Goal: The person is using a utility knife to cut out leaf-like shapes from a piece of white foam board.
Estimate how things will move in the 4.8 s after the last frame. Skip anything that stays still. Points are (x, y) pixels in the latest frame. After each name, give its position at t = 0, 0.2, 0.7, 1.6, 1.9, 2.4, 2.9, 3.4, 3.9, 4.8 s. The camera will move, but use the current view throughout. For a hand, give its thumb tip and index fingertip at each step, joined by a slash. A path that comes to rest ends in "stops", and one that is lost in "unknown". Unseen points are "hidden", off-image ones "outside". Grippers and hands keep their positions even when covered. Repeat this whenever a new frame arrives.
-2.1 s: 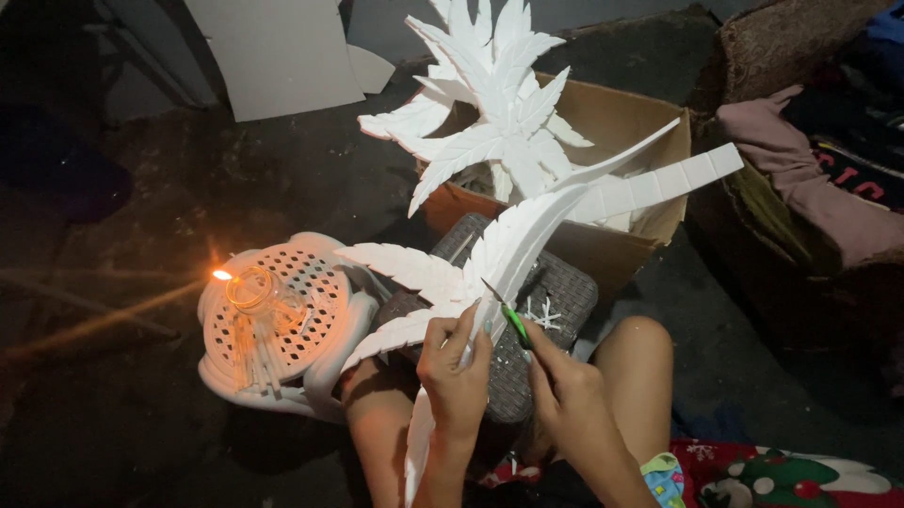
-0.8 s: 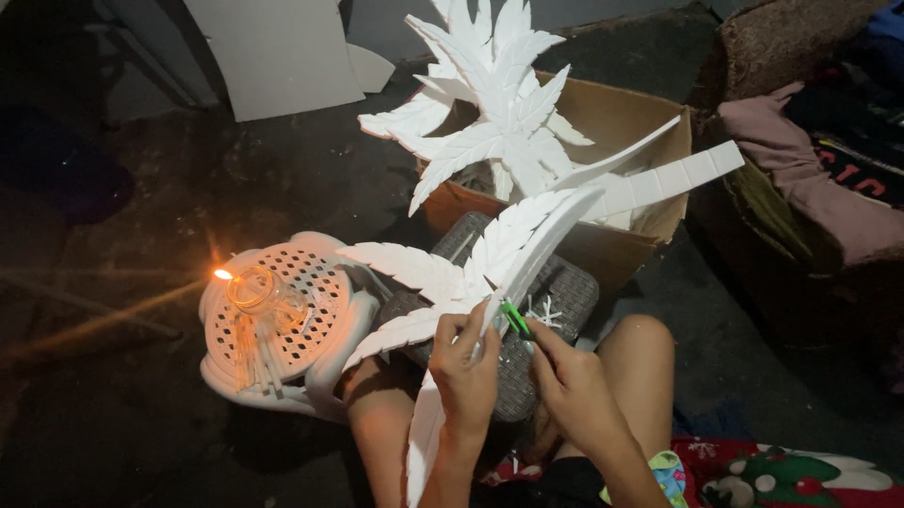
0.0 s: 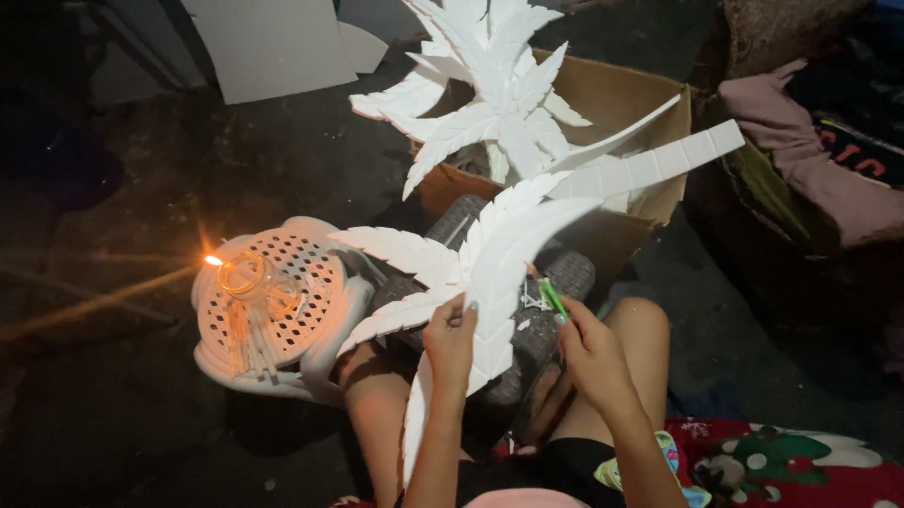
green utility knife: (551, 296) (555, 317) (540, 307) (575, 299) (559, 304) (525, 315) (519, 316) stops
curved white foam leaf: (501, 275) (493, 273) (487, 266) (483, 271) (461, 279) (450, 267) (452, 270) (450, 272) (449, 282) (430, 285)
left hand: (473, 308)/(463, 295) (462, 305)/(439, 278) (481, 306)/(463, 282) (494, 282)/(476, 267) (477, 304)/(464, 291) (478, 301)/(468, 294) (479, 302)/(471, 295) (475, 307)/(463, 291) (476, 309)/(466, 301) (465, 304)/(453, 295)
right hand: (560, 323)/(546, 297) (557, 332)/(554, 319) (519, 319)/(531, 316) (557, 313)/(558, 298) (562, 334)/(552, 307) (539, 355)/(530, 304) (534, 355)/(526, 306) (535, 373)/(523, 313) (532, 368)/(515, 304) (535, 365)/(523, 308)

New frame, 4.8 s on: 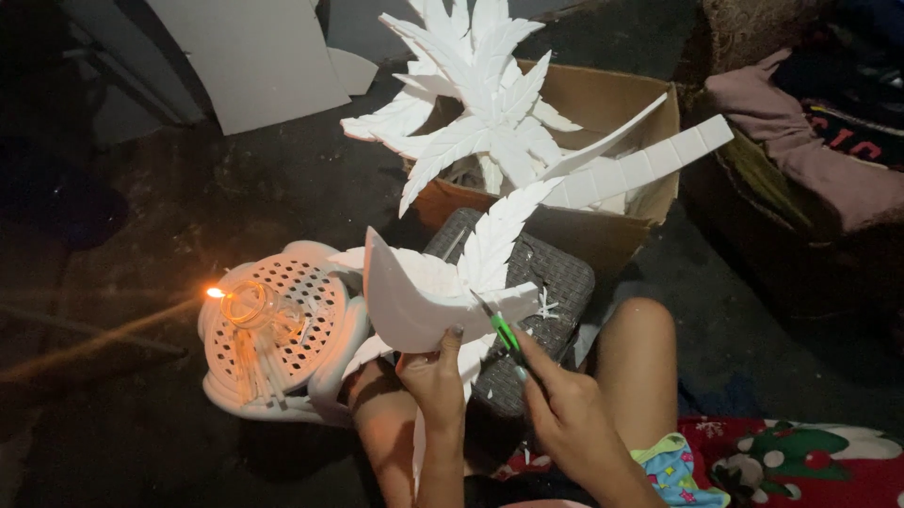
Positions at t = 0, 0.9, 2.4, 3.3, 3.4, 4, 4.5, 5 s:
green utility knife: (504, 332) (499, 337) (567, 313) (609, 288) (612, 287) (598, 305) (607, 307) (580, 287)
curved white foam leaf: (421, 308) (427, 309) (481, 275) (533, 263) (534, 261) (505, 290) (522, 276) (499, 275)
left hand: (457, 324)/(445, 315) (461, 327)/(448, 318) (487, 278)/(471, 270) (524, 301)/(507, 279) (521, 302)/(505, 275) (535, 311)/(520, 277) (497, 305)/(493, 293) (488, 304)/(489, 303)
right hand: (529, 382)/(513, 325) (522, 378)/(506, 339) (547, 327)/(559, 338) (585, 308)/(594, 316) (586, 307)/(593, 312) (574, 326)/(580, 330) (585, 322)/(591, 324) (561, 307)/(571, 319)

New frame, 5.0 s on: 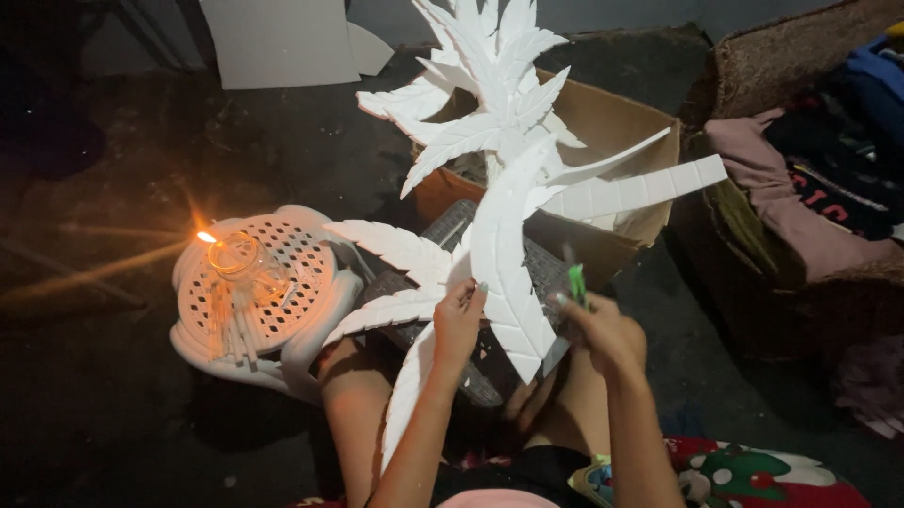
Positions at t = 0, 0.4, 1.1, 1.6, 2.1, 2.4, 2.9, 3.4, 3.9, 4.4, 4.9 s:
green utility knife: (576, 284) (563, 254) (544, 284) (562, 297) (516, 311) (530, 313) (543, 297) (513, 294) (503, 299) (489, 301) (486, 300)
curved white foam leaf: (500, 261) (517, 270) (456, 247) (534, 245) (477, 265) (472, 275) (452, 277) (462, 272) (456, 272) stops
left hand: (486, 287)/(486, 288) (499, 294)/(499, 295) (451, 280)/(445, 278) (372, 304)/(368, 284) (378, 342)/(380, 326) (439, 280)/(433, 270) (436, 269)/(426, 262) (464, 297)/(446, 282) (462, 287)/(451, 286) (455, 292)/(446, 295) (460, 292)/(449, 294)
right hand: (556, 300)/(563, 314) (538, 274)/(539, 272) (525, 295)/(529, 310) (537, 304)/(539, 308) (494, 328)/(499, 329) (513, 338)/(519, 339) (534, 318)/(534, 305) (517, 317)/(508, 291) (504, 318)/(501, 282) (495, 339)/(493, 301) (491, 335)/(489, 297)

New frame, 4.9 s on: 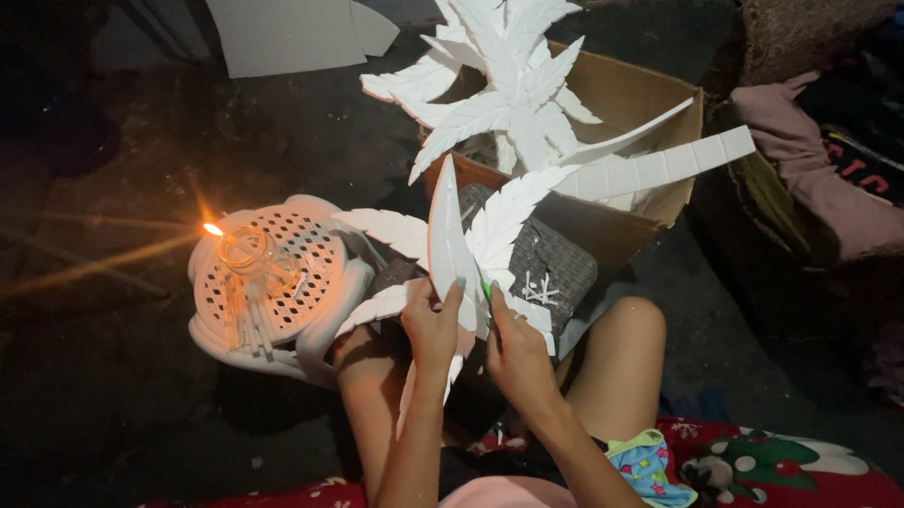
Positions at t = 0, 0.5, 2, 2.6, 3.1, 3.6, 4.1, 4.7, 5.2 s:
green utility knife: (489, 292) (490, 304) (483, 305) (487, 319) (495, 330) (514, 293) (508, 289) (504, 306) (512, 328)
curved white foam leaf: (458, 268) (459, 271) (442, 257) (440, 253) (440, 253) (455, 256) stops
left hand: (462, 284)/(451, 286) (464, 288)/(454, 289) (442, 257)/(433, 255) (433, 255)/(425, 248) (433, 252)/(426, 249) (457, 260)/(450, 249) (465, 265)/(458, 256) (455, 259)/(446, 248) (455, 255)/(447, 249)
right hand: (495, 328)/(492, 289) (495, 340)/(493, 300) (493, 351)/(490, 298) (497, 363)/(492, 313) (508, 370)/(498, 323) (528, 327)/(524, 279) (526, 326)/(517, 276) (531, 356)/(514, 303) (539, 375)/(520, 322)

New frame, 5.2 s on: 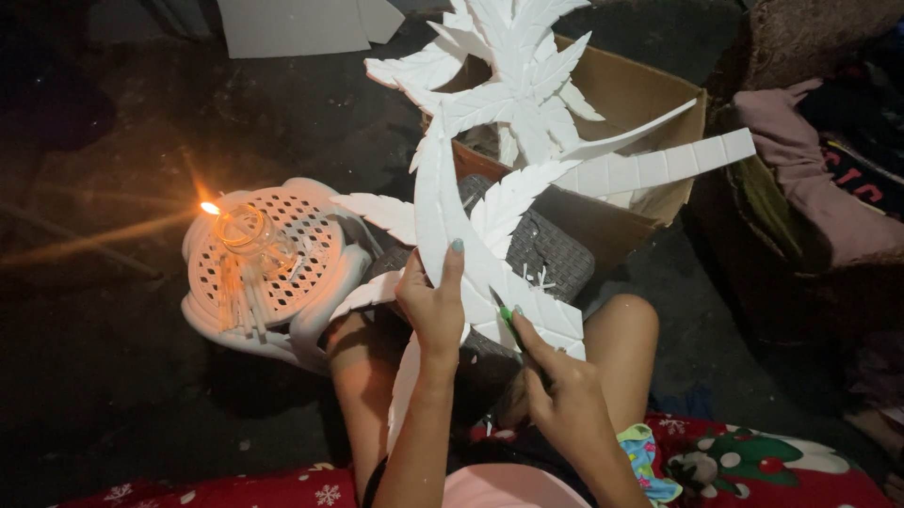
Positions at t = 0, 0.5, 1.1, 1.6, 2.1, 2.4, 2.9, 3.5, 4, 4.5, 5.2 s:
green utility knife: (508, 320) (513, 332) (515, 306) (514, 307) (523, 317) (533, 327) (533, 320) (525, 301) (511, 297) (521, 311) (515, 306)
curved white foam leaf: (456, 250) (449, 245) (454, 251) (461, 252) (459, 252) (460, 251) (465, 254) (473, 259) stops
left hand: (456, 245)/(448, 238) (447, 237)/(437, 229) (461, 254)/(452, 243) (464, 260)/(458, 256) (463, 257)/(460, 251) (466, 258)/(463, 254) (469, 260)/(467, 262) (478, 265)/(474, 261) (473, 267)/(468, 260) stops
right hand: (534, 368)/(517, 314) (528, 362)/(519, 314) (531, 341)/(522, 295) (534, 345)/(522, 300) (538, 341)/(521, 299) (547, 338)/(523, 307) (545, 341)/(531, 305) (537, 332)/(532, 288) (521, 335)/(518, 294) (528, 325)/(516, 296) (521, 338)/(520, 297)

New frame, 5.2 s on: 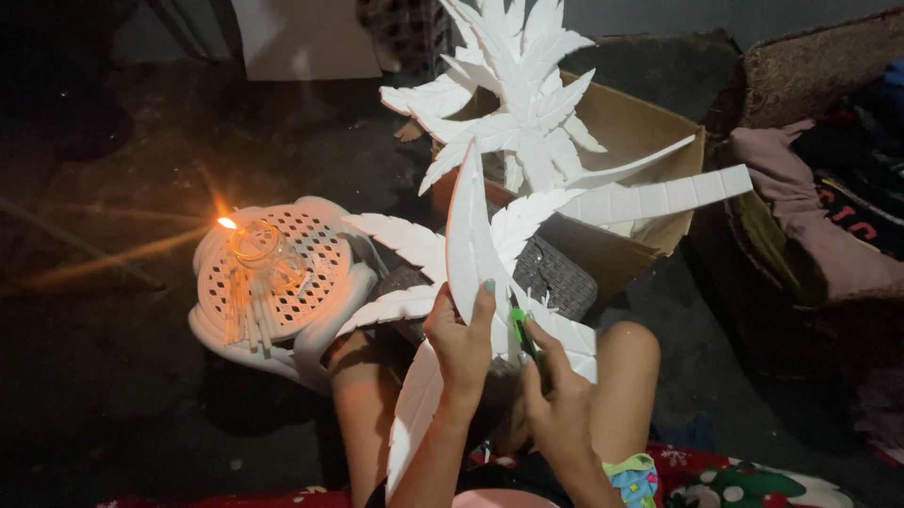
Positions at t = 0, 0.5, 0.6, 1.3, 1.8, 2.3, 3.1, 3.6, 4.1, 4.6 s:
green utility knife: (523, 329) (526, 341) (531, 343) (565, 293) (549, 278) (545, 282) (550, 284) (522, 342) (516, 342) (517, 360)
curved white foam leaf: (483, 279) (485, 289) (484, 290) (493, 297) (505, 292) (509, 290) (479, 320) (468, 293) (471, 288) (467, 297)
left hand: (485, 287)/(478, 280) (487, 286)/(480, 275) (485, 288)/(480, 278) (496, 294)/(486, 311) (509, 300)/(491, 320) (509, 304)/(494, 313) (474, 290)/(456, 283) (460, 283)/(459, 287) (471, 285)/(462, 277) (465, 287)/(459, 279)
right hand: (529, 361)/(528, 321) (538, 356)/(522, 330) (541, 357)/(524, 325) (536, 312)/(544, 296) (526, 301)/(531, 292) (529, 301)/(529, 295) (539, 305)/(546, 300) (528, 363)/(528, 367) (527, 370)/(528, 362) (527, 387)/(525, 380)

